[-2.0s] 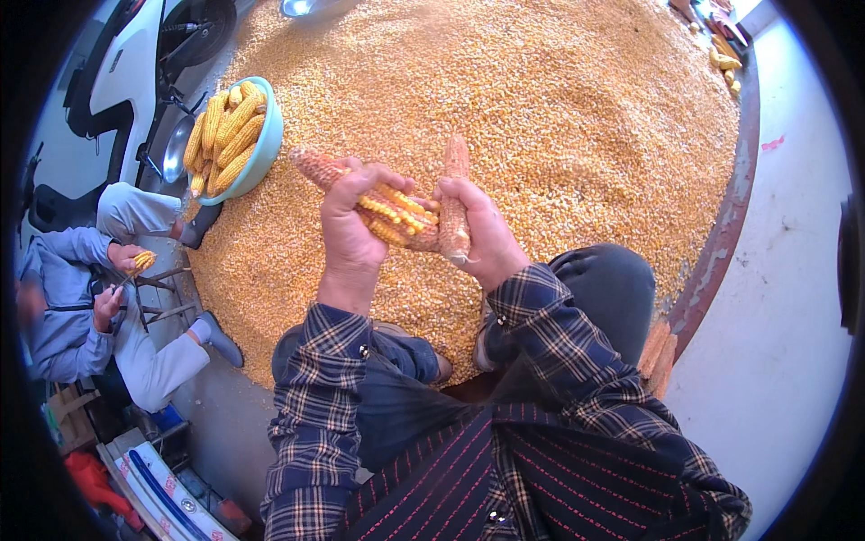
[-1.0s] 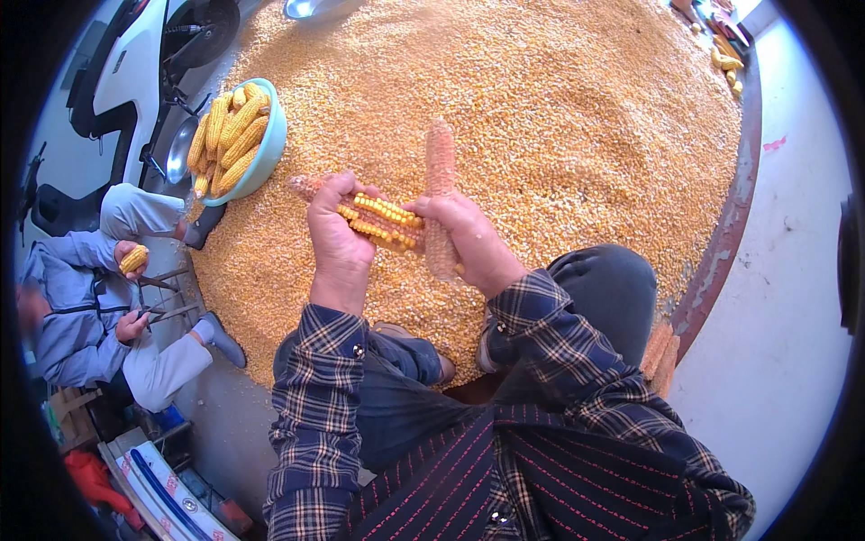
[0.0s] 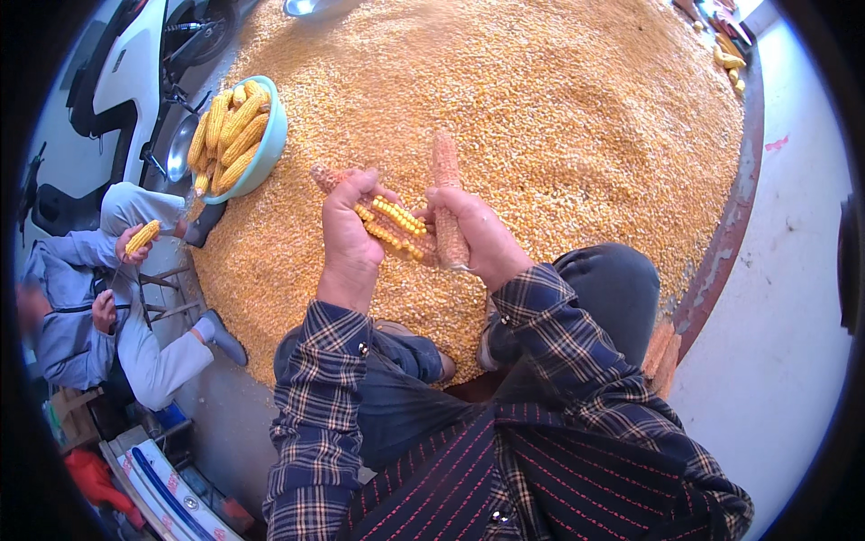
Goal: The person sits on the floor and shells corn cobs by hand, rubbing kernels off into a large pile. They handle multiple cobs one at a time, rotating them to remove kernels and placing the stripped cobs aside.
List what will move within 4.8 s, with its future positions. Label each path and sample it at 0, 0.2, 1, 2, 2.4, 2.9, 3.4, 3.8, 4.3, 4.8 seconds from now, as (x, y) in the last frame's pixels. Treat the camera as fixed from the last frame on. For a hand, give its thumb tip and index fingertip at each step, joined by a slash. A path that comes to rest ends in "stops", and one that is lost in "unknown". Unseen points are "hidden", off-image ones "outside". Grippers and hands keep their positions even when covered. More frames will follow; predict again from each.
reddish corn cob: (376, 216) (390, 221) (398, 221) (401, 224) (413, 229) (420, 235) (427, 241) (422, 240) (380, 214) (382, 211)
left hand: (377, 175)/(370, 177) (393, 180)/(387, 183) (415, 191)/(403, 189) (415, 184)/(406, 189) (417, 176)/(418, 191) (421, 173)/(430, 183) (413, 173)/(430, 200) (396, 168)/(423, 195) (318, 162)/(352, 179) (343, 163)/(363, 179)
right hand: (429, 199)/(421, 207) (422, 208)/(417, 212) (429, 201)/(422, 209) (431, 193)/(418, 206) (432, 194)/(417, 203) (427, 195)/(413, 207) (436, 190)/(418, 200) (433, 192)/(416, 202) (432, 188)/(419, 198) (428, 190)/(429, 189)

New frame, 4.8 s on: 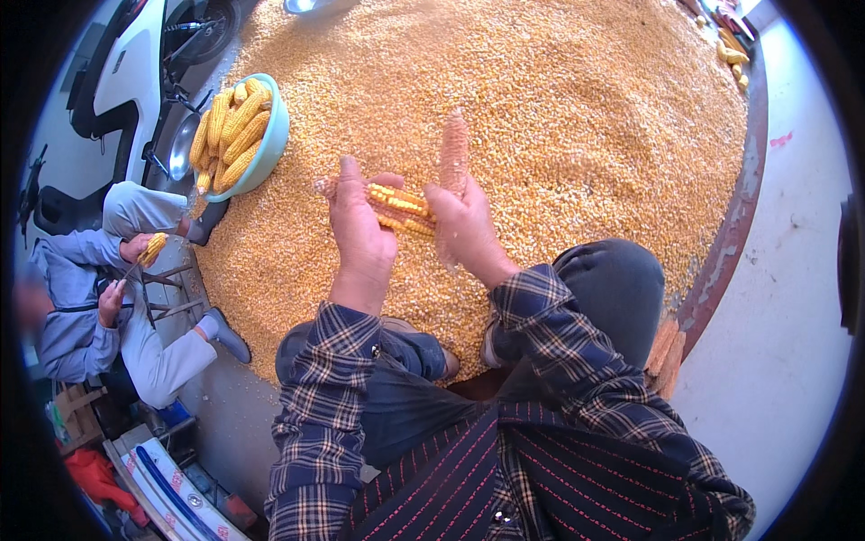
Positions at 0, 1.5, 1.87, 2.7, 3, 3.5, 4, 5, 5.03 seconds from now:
reddish corn cob: (385, 207) (393, 212) (389, 213) (413, 223) (423, 234) (427, 235) (417, 230) (432, 241) (432, 240)
left hand: (345, 158)/(365, 174) (360, 159)/(376, 185) (357, 160)/(376, 188) (397, 167)/(400, 185) (422, 181)/(423, 196) (432, 181)/(429, 196) (385, 160)/(415, 191) (411, 170)/(438, 194) (409, 171)/(440, 191)
right hand: (431, 186)/(433, 184) (443, 178)/(442, 183) (428, 185)/(423, 190) (440, 179)/(433, 193) (435, 183)/(430, 196) (431, 182)/(424, 194) (421, 185)/(412, 190) (432, 180)/(425, 196) (432, 181)/(425, 197)

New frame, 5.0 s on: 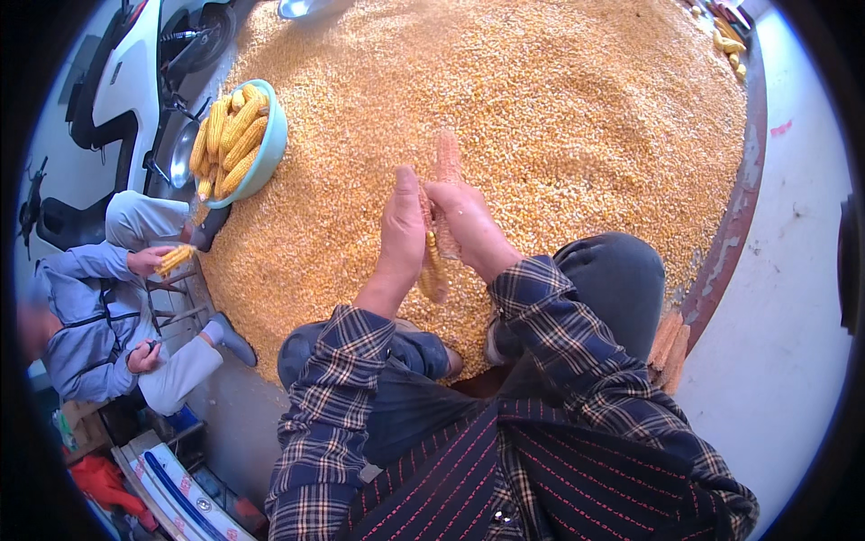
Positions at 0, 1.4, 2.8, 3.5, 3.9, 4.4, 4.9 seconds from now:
reddish corn cob: (427, 241) (402, 215) (385, 221) (403, 228) (376, 221) (385, 216) (388, 216)
pale bare corn cob: (447, 193) (428, 196) (416, 206) (444, 203) (426, 198) (436, 198) (421, 202)
left hand: (401, 172)/(433, 191) (359, 171)/(391, 190) (323, 165)/(359, 182) (346, 163)/(368, 184) (312, 172)/(336, 186) (322, 161)/(346, 180) (336, 162)/(358, 180)
right hand: (425, 182)/(419, 198) (409, 190)/(408, 192) (400, 206)/(397, 204) (421, 191)/(413, 204) (408, 204)/(412, 199) (416, 199)/(416, 202) (405, 202)/(408, 199)

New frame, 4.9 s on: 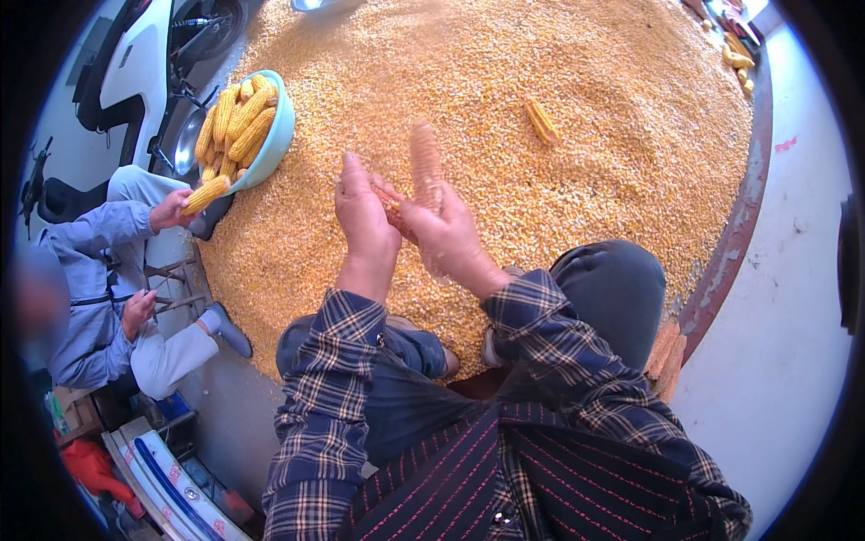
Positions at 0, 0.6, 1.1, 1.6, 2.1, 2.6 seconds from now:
reddish corn cob: (395, 211) (416, 228) (411, 219) (382, 212) (416, 170) (704, 236)
pale bare corn cob: (428, 199) (449, 194) (467, 197) (447, 193) (463, 191) (723, 261)
left hand: (346, 155)/(367, 174) (384, 162)/(403, 187) (353, 151)/(370, 175) (309, 165)/(333, 180) (347, 163)/(388, 159) (371, 170)/(387, 183)
right hand: (413, 199)/(416, 196) (434, 182)/(431, 187) (443, 185)/(441, 197) (423, 200)/(430, 198) (443, 188)/(418, 191) (710, 257)/(707, 259)

